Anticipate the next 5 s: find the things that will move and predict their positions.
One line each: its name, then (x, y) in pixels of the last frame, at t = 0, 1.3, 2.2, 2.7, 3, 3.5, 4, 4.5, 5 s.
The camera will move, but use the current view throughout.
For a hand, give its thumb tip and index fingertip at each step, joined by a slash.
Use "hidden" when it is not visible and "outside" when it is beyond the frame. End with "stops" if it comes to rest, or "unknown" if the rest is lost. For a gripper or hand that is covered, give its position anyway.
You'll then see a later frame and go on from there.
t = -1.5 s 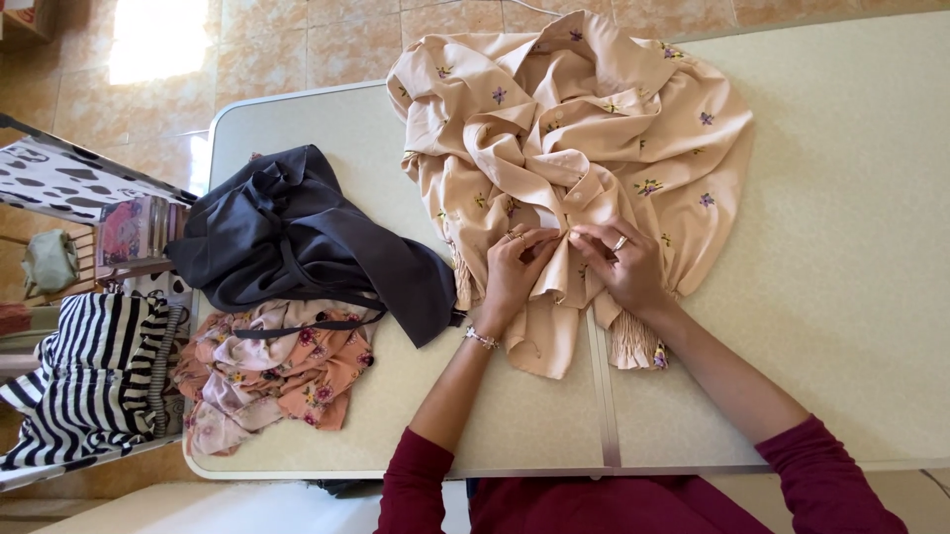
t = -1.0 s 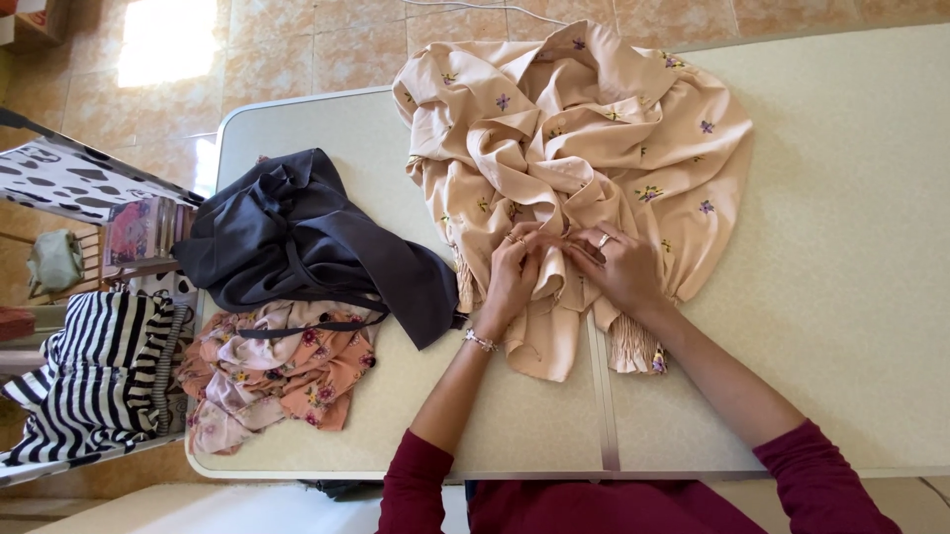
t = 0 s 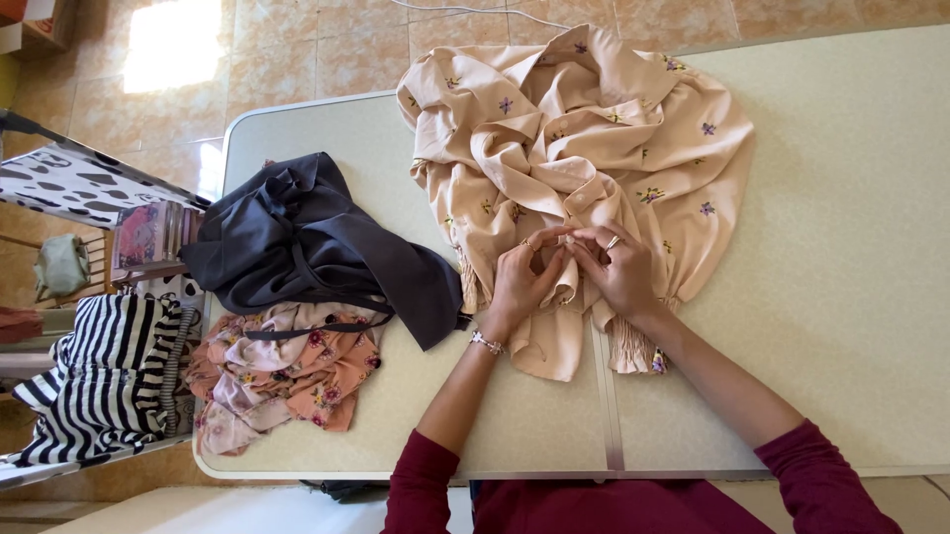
left hand: (562, 252)/(564, 227) (556, 246)/(547, 224) (561, 248)/(551, 231) (558, 248)/(547, 231) (557, 248)/(547, 229) (558, 248)/(548, 230) (559, 247)/(552, 231) (558, 251)/(544, 240) (564, 254)/(546, 253)

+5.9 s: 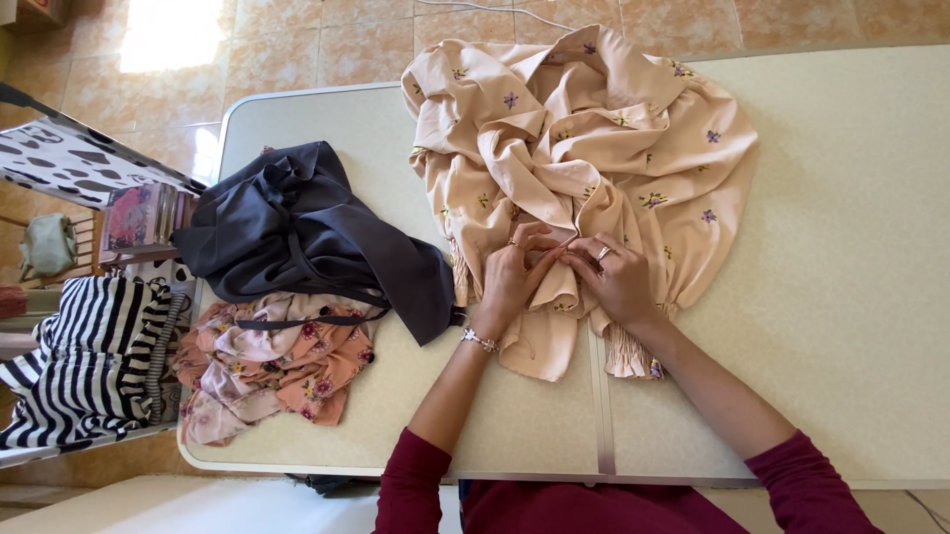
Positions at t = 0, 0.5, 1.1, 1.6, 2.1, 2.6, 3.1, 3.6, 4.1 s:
left hand: (558, 252)/(542, 227) (557, 251)/(539, 226) (559, 255)/(539, 222) (556, 250)/(538, 222) (555, 247)/(542, 226) (559, 256)/(548, 229) (565, 257)/(551, 232) (560, 253)/(550, 234) (566, 262)/(555, 249)

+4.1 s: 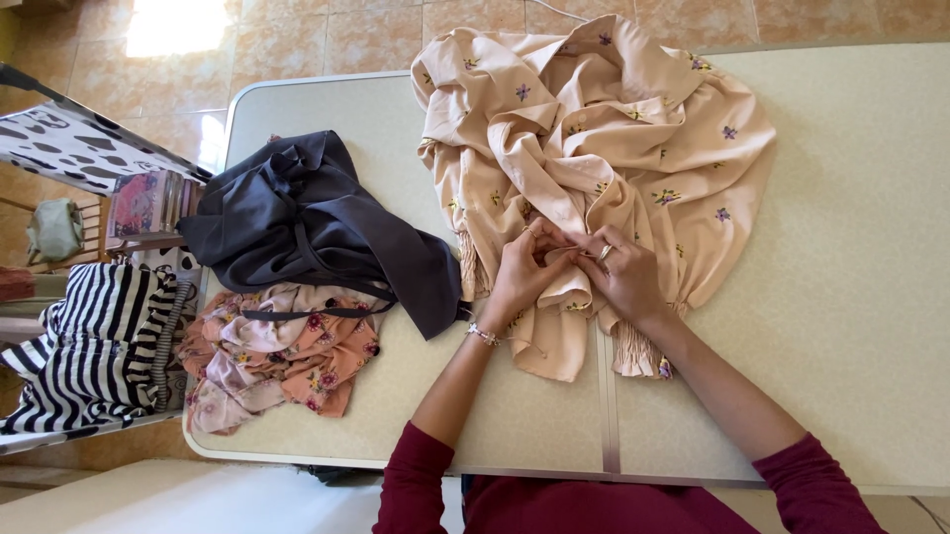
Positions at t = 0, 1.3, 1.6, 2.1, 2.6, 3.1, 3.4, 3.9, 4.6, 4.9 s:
left hand: (573, 254)/(562, 241) (573, 251)/(555, 233) (573, 252)/(569, 235) (571, 251)/(572, 242) (572, 253)/(574, 244) (577, 252)/(573, 238) (573, 245)/(571, 240) (583, 261)/(576, 254) (555, 220)/(539, 198) (556, 212)/(544, 194)
right hand: (571, 260)/(569, 232) (577, 254)/(589, 246) (576, 256)/(588, 248) (577, 254)/(587, 244) (576, 250)/(581, 237) (582, 249)/(590, 243) (584, 250)/(588, 243) (597, 243)/(607, 210) (591, 240)/(598, 236) (592, 224)/(595, 222)

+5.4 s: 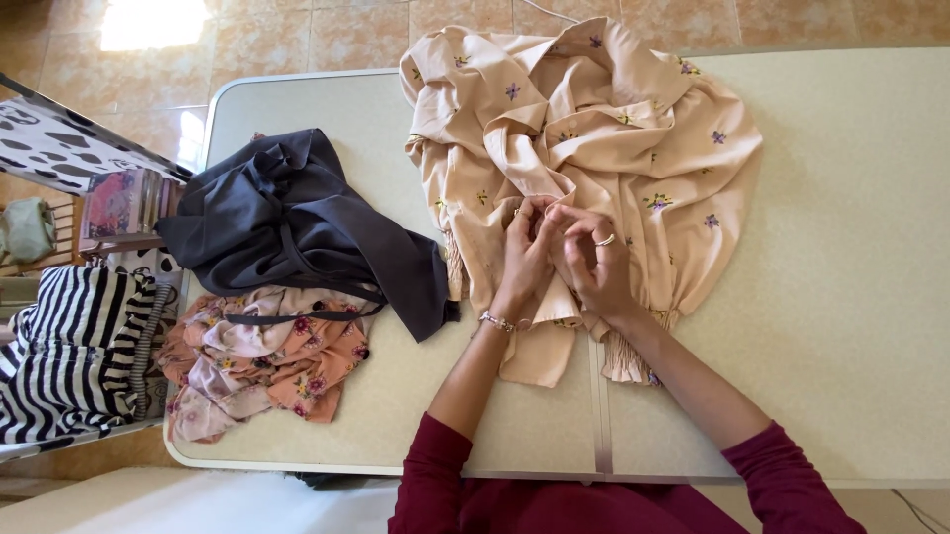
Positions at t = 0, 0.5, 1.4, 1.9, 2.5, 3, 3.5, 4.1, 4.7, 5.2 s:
left hand: (556, 212)/(561, 205) (557, 214)/(561, 191) (559, 214)/(545, 196) (570, 220)/(559, 193) (568, 220)/(553, 189) (557, 214)/(542, 199) (564, 221)/(539, 196) (575, 227)/(558, 209) (582, 234)/(585, 216) (582, 227)/(581, 214)
right hand: (571, 239)/(572, 230) (560, 229)/(573, 218) (564, 226)/(570, 223) (578, 215)/(583, 216) (578, 216)/(581, 217) (578, 214)/(583, 213) (566, 223)/(579, 219) (586, 211)/(582, 220) (595, 213)/(590, 220) (593, 210)/(590, 224)

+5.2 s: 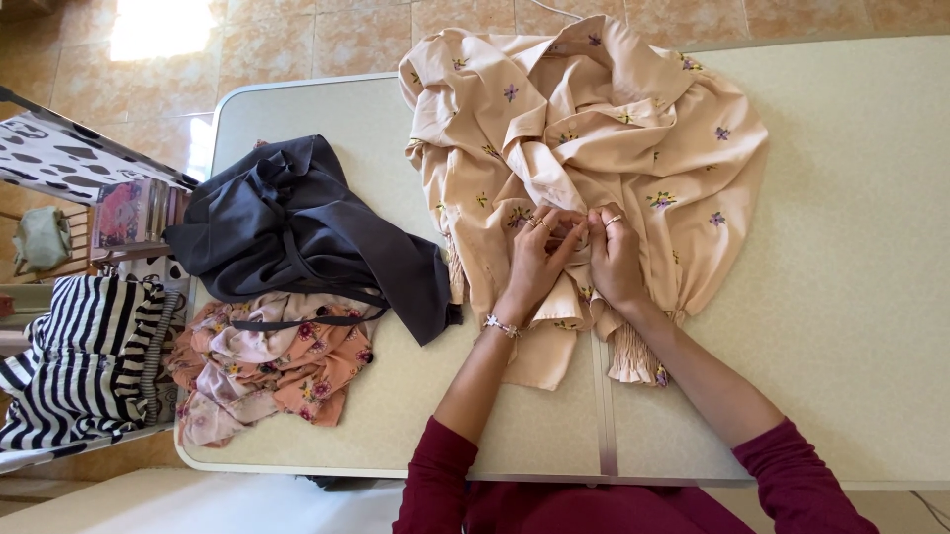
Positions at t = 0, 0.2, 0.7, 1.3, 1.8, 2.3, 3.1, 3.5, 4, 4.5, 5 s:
peach embroidered floral blouse: (580, 179) (579, 182) (576, 181) (574, 180) (577, 180) (575, 200) (578, 207) (580, 207) stops
left hand: (581, 228)/(579, 216) (575, 226)/(574, 218) (586, 234)/(584, 216) (579, 228)/(571, 215) (569, 217)/(572, 220) (564, 260)/(563, 246) (511, 184)/(499, 180) (566, 210)/(531, 173) (562, 200)/(547, 173) (544, 209)/(546, 196) (551, 204)/(557, 199)
right hand: (592, 212)/(589, 226) (590, 213)/(587, 225) (594, 211)/(589, 224) (590, 209)/(584, 220) (587, 212)/(585, 220) (579, 259)/(583, 260) (598, 191)/(608, 200) (605, 204)/(616, 215) (610, 206)/(622, 214) (590, 205)/(591, 201) (556, 234)/(577, 206)

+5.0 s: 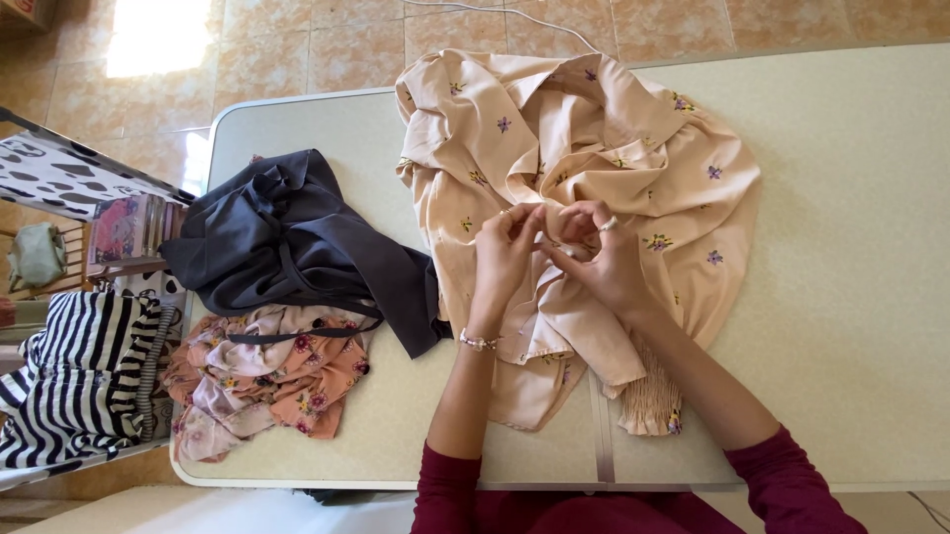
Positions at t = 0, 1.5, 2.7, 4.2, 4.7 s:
left hand: (540, 213)/(547, 208) (566, 235)/(548, 182) (567, 232)/(544, 173) (557, 216)/(557, 224) (537, 249)/(519, 209)
right hand: (546, 242)/(566, 215) (599, 207)/(607, 213) (569, 233)/(574, 218) (571, 238)/(584, 233) (565, 247)/(564, 245)

